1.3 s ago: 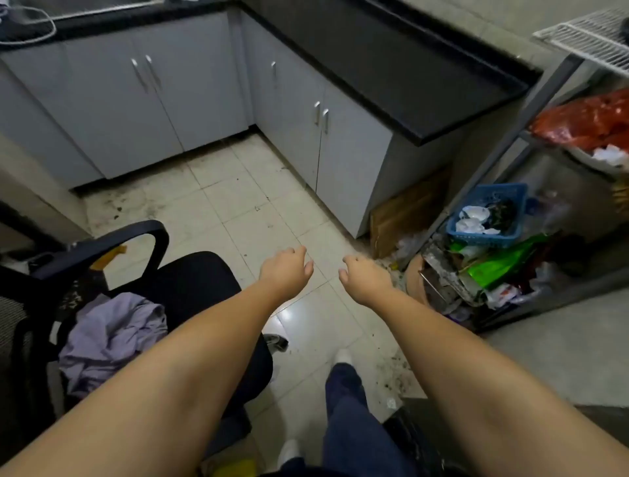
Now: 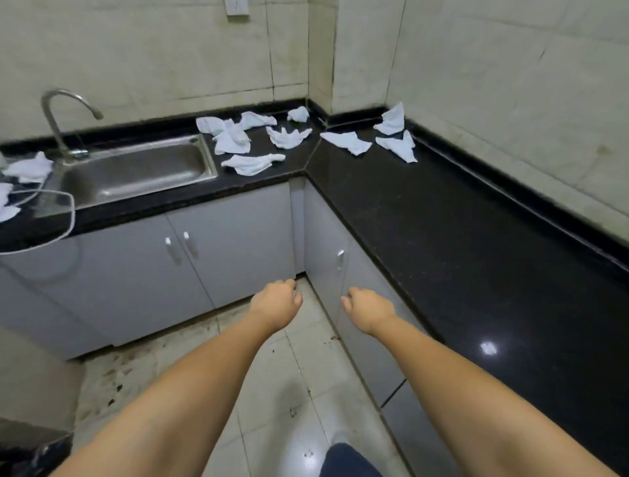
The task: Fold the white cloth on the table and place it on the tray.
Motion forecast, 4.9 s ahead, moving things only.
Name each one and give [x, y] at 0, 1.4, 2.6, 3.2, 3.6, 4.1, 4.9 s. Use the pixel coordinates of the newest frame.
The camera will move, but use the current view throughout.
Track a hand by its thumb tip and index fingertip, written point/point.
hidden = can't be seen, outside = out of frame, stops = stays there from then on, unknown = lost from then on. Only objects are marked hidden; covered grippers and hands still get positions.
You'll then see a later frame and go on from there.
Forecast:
white cloth: [398, 147] [394, 127] [413, 119] [369, 163] [379, 178] [369, 162] [380, 121]
left hand: [297, 289]/[291, 289] [400, 153]/[416, 151] [401, 112]/[399, 115] [355, 178]/[353, 178] [373, 183]/[375, 181] [353, 189]/[351, 190] [371, 138]/[375, 140]
right hand: [344, 295]/[353, 301] [413, 161]/[418, 164] [442, 130]/[438, 136] [401, 205]/[399, 205] [418, 209]/[421, 210] [373, 180]/[375, 182] [397, 146]/[395, 138]

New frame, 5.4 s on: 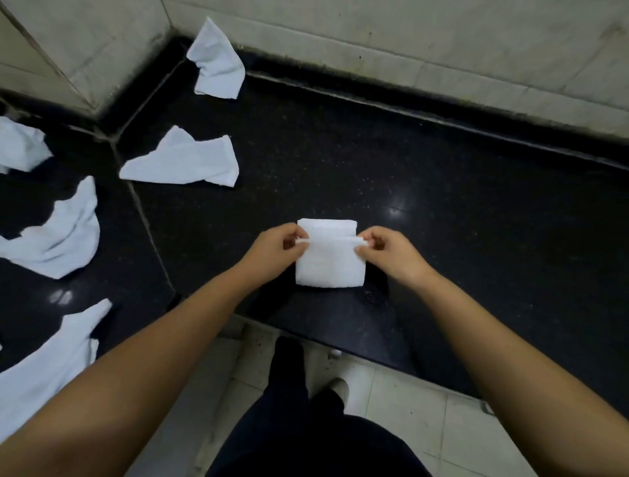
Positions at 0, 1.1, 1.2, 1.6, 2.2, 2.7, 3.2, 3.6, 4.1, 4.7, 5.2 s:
white cloth: [329, 256] [335, 236] [341, 240] [449, 296] outside outside outside outside outside outside hidden
left hand: [305, 244]/[308, 244] [311, 227]/[308, 222] [316, 224]/[305, 205] [409, 258]/[418, 260] outside outside outside outside outside outside outside
right hand: [355, 250]/[355, 249] [352, 238]/[353, 238] [357, 238]/[357, 232] [472, 292]/[467, 278] outside outside unknown

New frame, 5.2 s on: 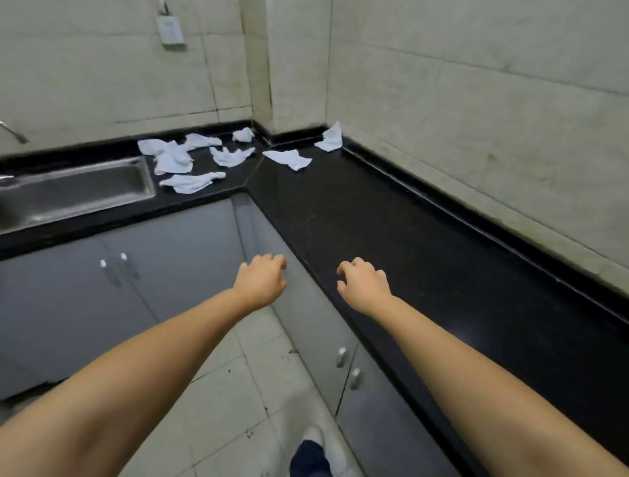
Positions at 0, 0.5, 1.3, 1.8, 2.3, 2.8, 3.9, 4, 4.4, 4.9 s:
white cloth: [288, 158] [288, 158] [293, 161] [292, 158] [311, 116] [305, 184] [301, 183] [303, 167] [293, 134] [288, 180]
left hand: [281, 274]/[282, 262] [262, 184]/[263, 183] [280, 150]/[283, 149] [281, 146]/[282, 150] [295, 117]/[294, 115] [286, 179]/[285, 178] [287, 179]/[286, 180] [289, 162]/[287, 164] [282, 137]/[282, 135] [280, 174]/[279, 176]
right hand: [340, 278]/[340, 270] [306, 194]/[306, 195] [307, 159]/[309, 158] [309, 153]/[309, 153] [336, 120]/[332, 117] [326, 192]/[326, 195] [295, 166]/[296, 166] [301, 150]/[302, 149] [303, 135]/[302, 130] [297, 178]/[298, 176]

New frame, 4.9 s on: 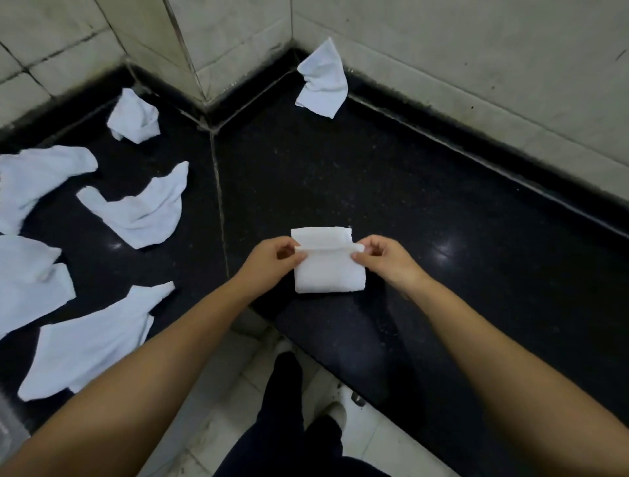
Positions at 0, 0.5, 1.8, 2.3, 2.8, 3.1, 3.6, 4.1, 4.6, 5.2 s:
white cloth: [328, 261] [324, 256] outside outside hidden hidden hidden hidden hidden hidden
left hand: [304, 253]/[303, 256] [298, 228]/[288, 227] outside outside unknown
right hand: [350, 255]/[353, 254] [345, 229]/[355, 226] outside unknown

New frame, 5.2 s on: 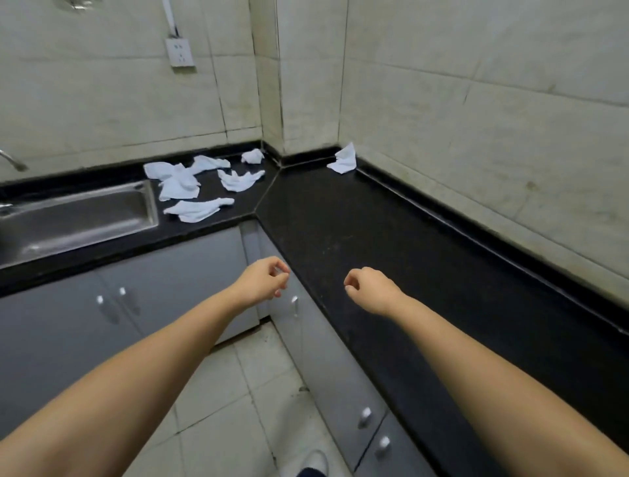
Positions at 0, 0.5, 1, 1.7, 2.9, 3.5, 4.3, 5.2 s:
white cloth: [344, 160] [344, 160] [344, 160] [339, 154] [318, 212] [328, 223] [318, 212] [305, 206]
left hand: [284, 272]/[289, 274] [306, 202]/[308, 202] [323, 175]/[326, 173] [332, 165]/[331, 167] [293, 223]/[293, 223] [313, 204]/[307, 210] [306, 208]/[305, 211] [290, 214]/[292, 214]
right hand: [347, 285]/[346, 285] [346, 206]/[344, 211] [336, 178]/[336, 181] [344, 160]/[343, 161] [344, 236]/[340, 235] [362, 221]/[358, 223] [315, 193]/[315, 193] [314, 219]/[312, 219]

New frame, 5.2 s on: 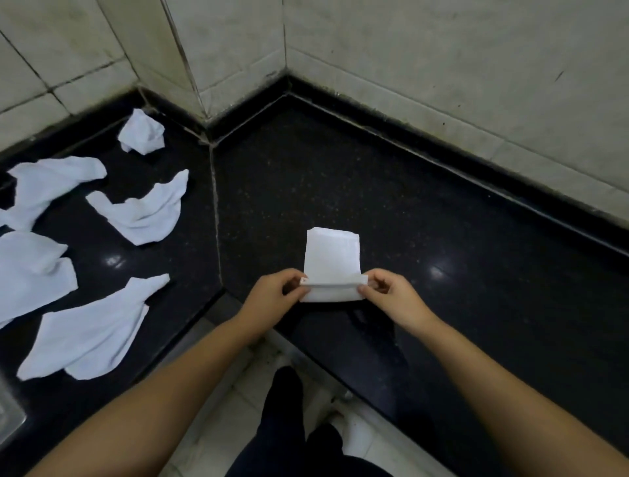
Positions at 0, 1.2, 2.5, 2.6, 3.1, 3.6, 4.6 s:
white cloth: [332, 266] [361, 246] hidden hidden hidden hidden hidden
left hand: [307, 287]/[309, 282] [345, 232]/[342, 222] unknown
right hand: [358, 287]/[355, 289] [382, 244]/[381, 244] unknown

